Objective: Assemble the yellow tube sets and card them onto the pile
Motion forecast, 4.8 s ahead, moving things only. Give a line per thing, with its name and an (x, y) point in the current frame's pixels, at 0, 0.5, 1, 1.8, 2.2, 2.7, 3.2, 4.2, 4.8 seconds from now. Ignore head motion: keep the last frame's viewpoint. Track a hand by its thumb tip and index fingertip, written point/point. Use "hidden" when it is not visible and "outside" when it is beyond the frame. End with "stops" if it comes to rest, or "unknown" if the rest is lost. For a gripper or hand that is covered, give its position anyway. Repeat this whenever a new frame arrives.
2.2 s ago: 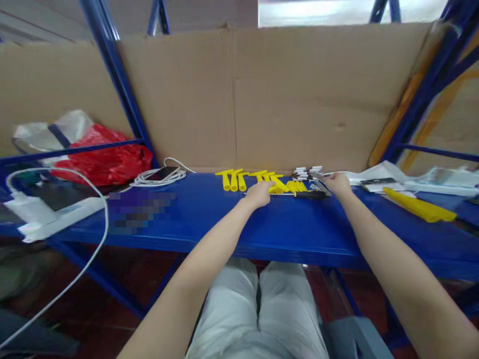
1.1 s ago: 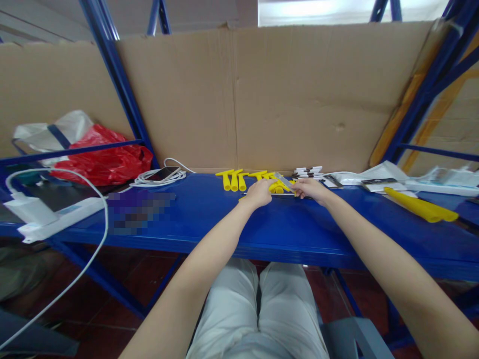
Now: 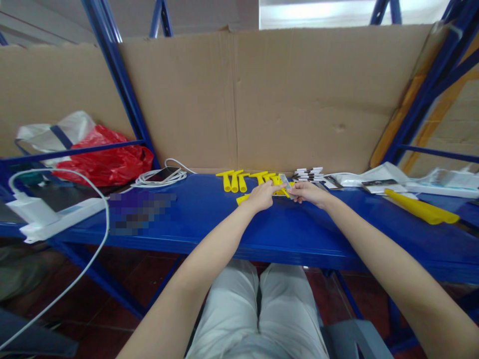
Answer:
small yellow clamp plate: hidden hidden hidden hidden hidden hidden hidden (304, 185) (306, 174)
right hand: (282, 191)/(290, 194) (282, 189)/(290, 193) (283, 193)/(291, 194) (287, 192)/(292, 193) (305, 182)/(303, 184) (311, 187)/(307, 190) (305, 191)/(309, 194) (306, 188)/(310, 185) (313, 168)/(310, 169)

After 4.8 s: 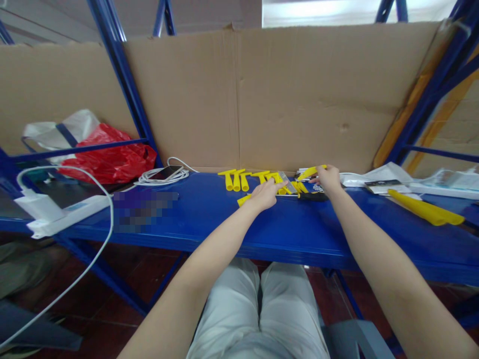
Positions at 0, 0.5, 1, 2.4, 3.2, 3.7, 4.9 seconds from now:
small yellow clamp plate: (308, 174) (309, 176) hidden (285, 182) (287, 183) (287, 188) (290, 192)
left hand: (271, 192)/(286, 181) (271, 192)/(284, 181) (272, 191)/(283, 181) (272, 193)/(279, 170) (273, 191)/(283, 178) (275, 194)/(285, 182) (276, 198)/(288, 190)

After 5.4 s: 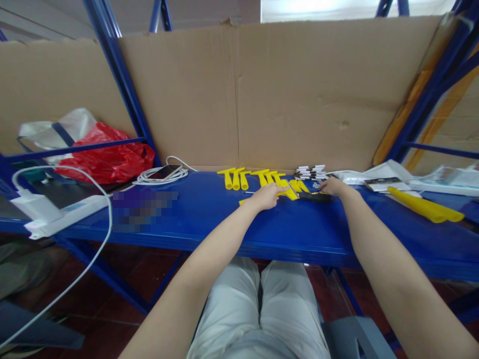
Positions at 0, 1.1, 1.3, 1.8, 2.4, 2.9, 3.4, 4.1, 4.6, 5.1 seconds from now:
small yellow clamp plate: (289, 190) (290, 190) (291, 192) (292, 192) (292, 192) (292, 193) (285, 182) (282, 185) (283, 187) (288, 189)
left hand: (276, 197)/(287, 188) (277, 198)/(289, 189) (277, 198)/(289, 189) (277, 196)/(290, 188) (277, 193)/(289, 189) (277, 194)/(291, 190) (274, 190)/(285, 184) (269, 191)/(277, 177) (270, 193)/(278, 180) (274, 196)/(283, 182)
right hand: (321, 192)/(316, 191) (319, 191)/(319, 192) (310, 180)/(310, 182) (288, 183)/(287, 184) (288, 181)/(287, 183) (289, 182)/(288, 180) (286, 179)/(285, 173) (280, 187)/(280, 184) (281, 183)/(285, 187) (320, 182)/(318, 184)

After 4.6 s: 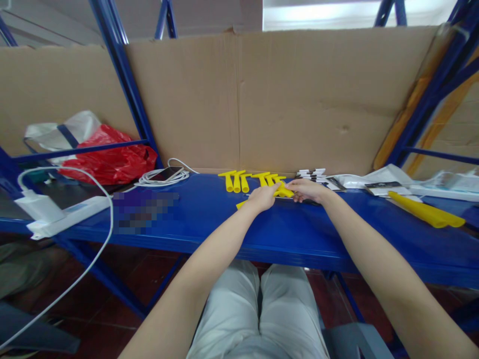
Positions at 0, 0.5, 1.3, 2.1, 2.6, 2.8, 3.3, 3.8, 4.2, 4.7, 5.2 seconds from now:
small yellow clamp plate: (284, 190) (289, 192) (277, 168) (278, 180) (278, 179) (278, 179) (278, 179) (278, 178) (279, 175) (279, 174) (272, 175)
left hand: (271, 196)/(279, 183) (275, 199)/(284, 185) (275, 186)/(279, 176) (282, 194)/(278, 189) (284, 193)/(277, 188) (282, 193)/(278, 188) (283, 193)/(279, 188) (283, 193)/(280, 188) (283, 192)/(280, 188) (285, 190)/(279, 186) (276, 188)/(272, 184)
right hand: (282, 186)/(286, 190) (321, 186)/(319, 188) (325, 192)/(324, 193) (325, 192)/(324, 196) (290, 182)/(290, 183) (287, 184)/(288, 185) (286, 184)/(287, 185) (284, 184)/(289, 179) (284, 184)/(286, 179) (286, 180)/(288, 177) (305, 194)/(306, 191)

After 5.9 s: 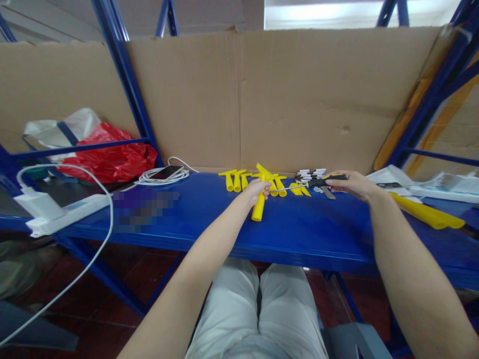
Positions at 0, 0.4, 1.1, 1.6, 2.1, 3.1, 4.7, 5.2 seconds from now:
black and yellow screwdriver: (312, 183) (325, 176) (349, 170) (350, 170) (350, 170) (349, 169) (335, 168) (332, 166)
right hand: (320, 186)/(323, 185) (341, 159)/(346, 167) (376, 158)/(380, 163) (375, 158)/(379, 163) (376, 158)/(380, 164) (375, 157)/(380, 163) (375, 149)/(364, 162) (370, 153)/(356, 162)

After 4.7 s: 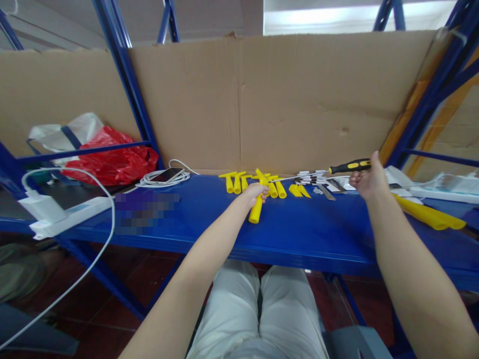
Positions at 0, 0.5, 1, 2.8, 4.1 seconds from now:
right hand: (374, 151)/(363, 163) (369, 154)/(355, 163) (364, 152)/(359, 161) stops

